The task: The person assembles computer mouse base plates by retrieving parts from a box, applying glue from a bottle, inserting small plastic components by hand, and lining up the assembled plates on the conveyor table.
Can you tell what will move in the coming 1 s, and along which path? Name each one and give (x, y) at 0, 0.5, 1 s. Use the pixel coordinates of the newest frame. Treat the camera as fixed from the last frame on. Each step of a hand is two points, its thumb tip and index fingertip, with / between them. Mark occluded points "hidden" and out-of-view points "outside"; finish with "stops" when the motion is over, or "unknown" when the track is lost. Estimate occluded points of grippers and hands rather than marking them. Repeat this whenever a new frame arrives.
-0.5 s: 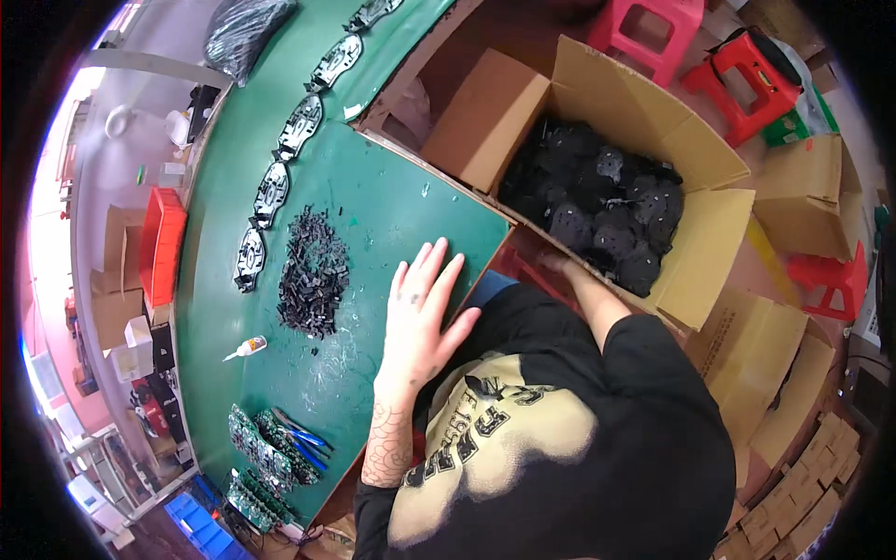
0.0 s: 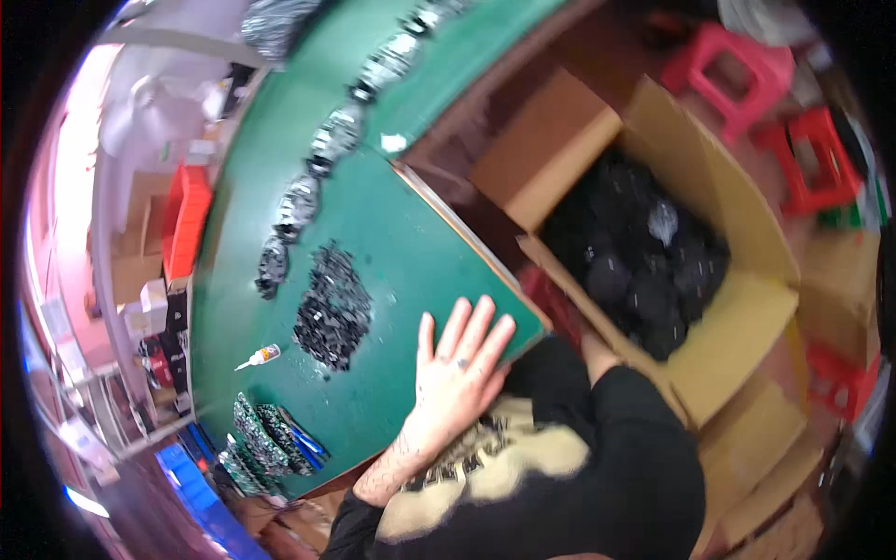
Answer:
left hand: (503, 368)/(511, 318) (515, 369)/(535, 319) (538, 357)/(540, 310)
right hand: (539, 316)/(543, 317) (564, 326)/(571, 317) (615, 361)/(627, 351)

